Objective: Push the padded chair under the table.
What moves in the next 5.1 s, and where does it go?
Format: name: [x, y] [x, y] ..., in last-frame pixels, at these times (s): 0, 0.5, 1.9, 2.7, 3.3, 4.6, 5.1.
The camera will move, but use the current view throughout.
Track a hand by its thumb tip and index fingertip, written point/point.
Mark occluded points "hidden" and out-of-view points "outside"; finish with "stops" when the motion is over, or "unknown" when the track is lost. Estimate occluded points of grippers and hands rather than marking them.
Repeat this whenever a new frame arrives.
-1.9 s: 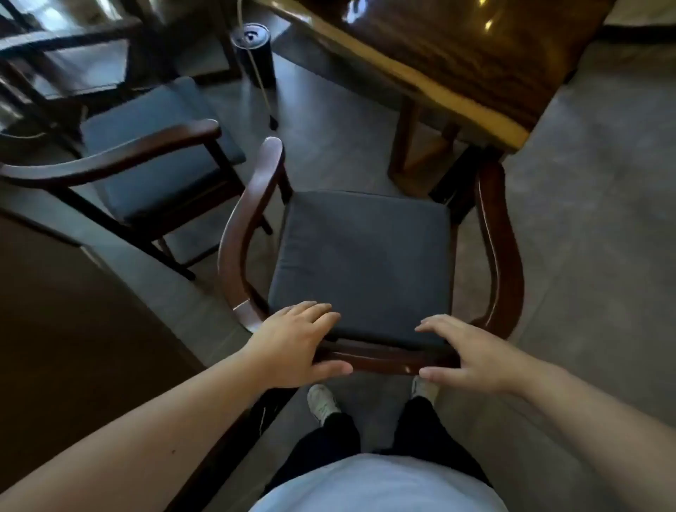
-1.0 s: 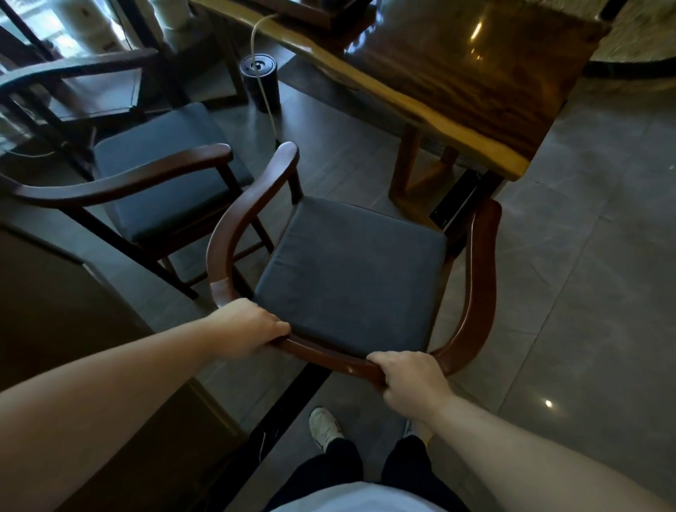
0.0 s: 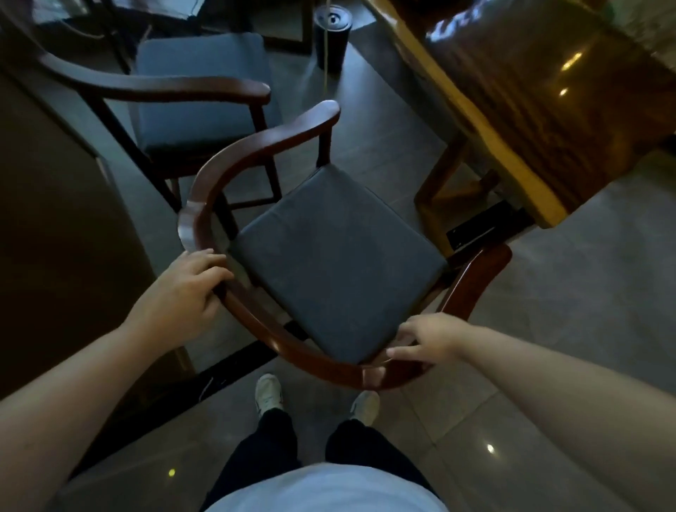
wooden armchair with blue-gray padded seat: [338, 262] [355, 268] [327, 219] [326, 187] [332, 179] [326, 159] [333, 188]
left hand: [218, 295]/[231, 277] [319, 363]/[319, 353] [212, 195]/[217, 180] [265, 162]/[252, 149] [294, 131]/[287, 123] [239, 189]/[277, 193] [251, 208]/[264, 211]
right hand: [385, 356]/[399, 342] [433, 349]/[430, 322] [256, 258]/[266, 257] [283, 126]/[286, 143] [316, 105]/[318, 117] [269, 295]/[316, 280] [343, 323]/[341, 309]

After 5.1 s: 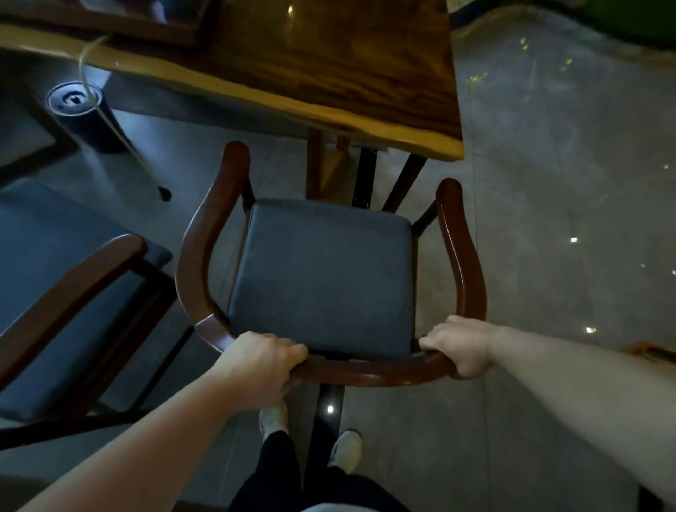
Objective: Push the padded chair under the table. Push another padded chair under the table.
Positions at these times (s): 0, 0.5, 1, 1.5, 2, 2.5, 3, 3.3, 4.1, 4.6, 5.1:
wooden armchair with blue-gray padded seat: [325, 279] [321, 264] [327, 269] [343, 258] [351, 255] [348, 251] [325, 229] stops
left hand: [299, 375]/[302, 362] [261, 335]/[270, 326] [316, 351]/[314, 336] [357, 335]/[347, 324] [322, 325]/[327, 318] [311, 318]/[310, 306] [245, 355]/[224, 305] [117, 418]/[75, 374] outside outside outside
right hand: [448, 373]/[433, 364] [410, 361]/[403, 354] [433, 353]/[425, 343] [460, 323]/[450, 318] [437, 341]/[418, 331] [424, 338]/[403, 327] [324, 345]/[279, 292] [200, 338]/[145, 290] outside outside outside

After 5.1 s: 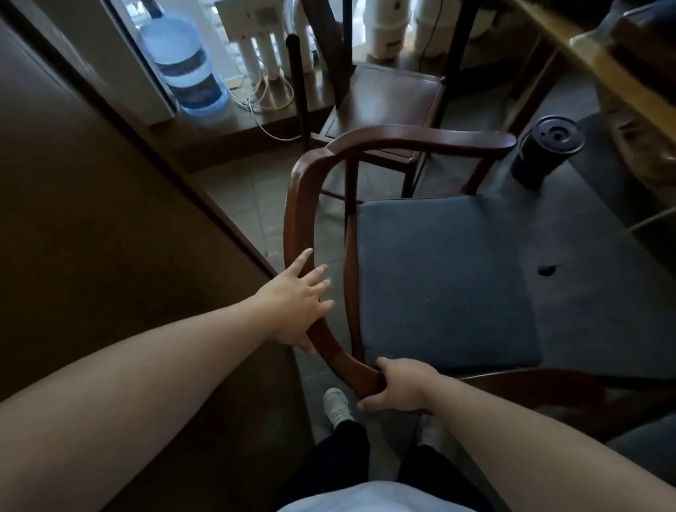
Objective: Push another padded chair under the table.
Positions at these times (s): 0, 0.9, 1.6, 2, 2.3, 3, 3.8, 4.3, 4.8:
wooden armchair with blue-gray padded seat: [441, 285] [479, 297] [482, 291] [482, 291] [482, 291] [479, 287] [497, 261] [496, 260] [527, 262]
left hand: [319, 345]/[333, 297] [445, 392]/[443, 384] [405, 320]/[419, 285] [399, 280]/[407, 262] [393, 279]/[407, 261] [359, 275]/[383, 279] [384, 194]/[402, 201] [387, 216]/[404, 219] [448, 261]/[460, 257]
right hand: [356, 405]/[377, 377] [533, 476]/[532, 445] [541, 393]/[538, 377] [459, 357]/[464, 346] [452, 370]/[456, 361] [407, 378]/[437, 363] [416, 288]/[427, 292] [454, 362]/[464, 350] [563, 410]/[548, 387]

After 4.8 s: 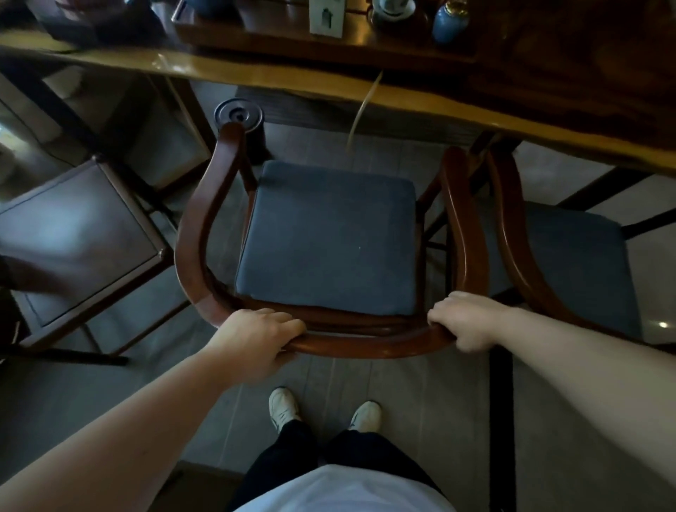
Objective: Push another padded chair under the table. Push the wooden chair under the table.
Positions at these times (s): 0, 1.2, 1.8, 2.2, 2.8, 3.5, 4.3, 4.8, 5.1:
wooden armchair with blue-gray padded seat: [330, 240] [325, 229] [341, 224] [344, 227] [348, 215] stops
left hand: [296, 357]/[299, 337] [275, 318]/[271, 303] [333, 308]/[323, 298] [340, 319]/[330, 305] [314, 280]/[308, 252] [27, 292]/[14, 254] outside outside outside
right hand: [456, 337]/[435, 330] [411, 327]/[416, 312] [454, 311]/[458, 300] [462, 313]/[465, 301] [391, 265]/[367, 236] [143, 240]/[112, 194] outside outside outside

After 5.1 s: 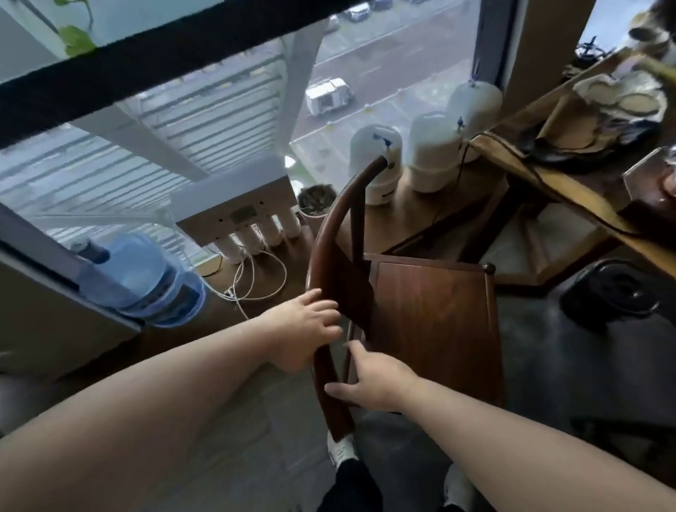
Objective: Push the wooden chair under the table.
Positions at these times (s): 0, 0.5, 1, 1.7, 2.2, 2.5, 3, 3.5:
wooden chair with bare seat and curved backrest: [428, 333] [427, 333] [450, 349] [478, 363] [474, 357] [473, 361] [490, 362] [507, 364]
left hand: [314, 352]/[340, 329] [315, 336]/[324, 334] [358, 403]/[367, 390] [413, 455]/[451, 414] [373, 358]/[405, 344] [381, 334]/[388, 334] [415, 365]/[426, 363] [439, 360]/[444, 363]
right hand: [325, 385]/[349, 338] [309, 389]/[319, 369] [368, 464]/[372, 427] outside/[490, 507] [411, 446]/[427, 433] [424, 475]/[443, 478] outside outside

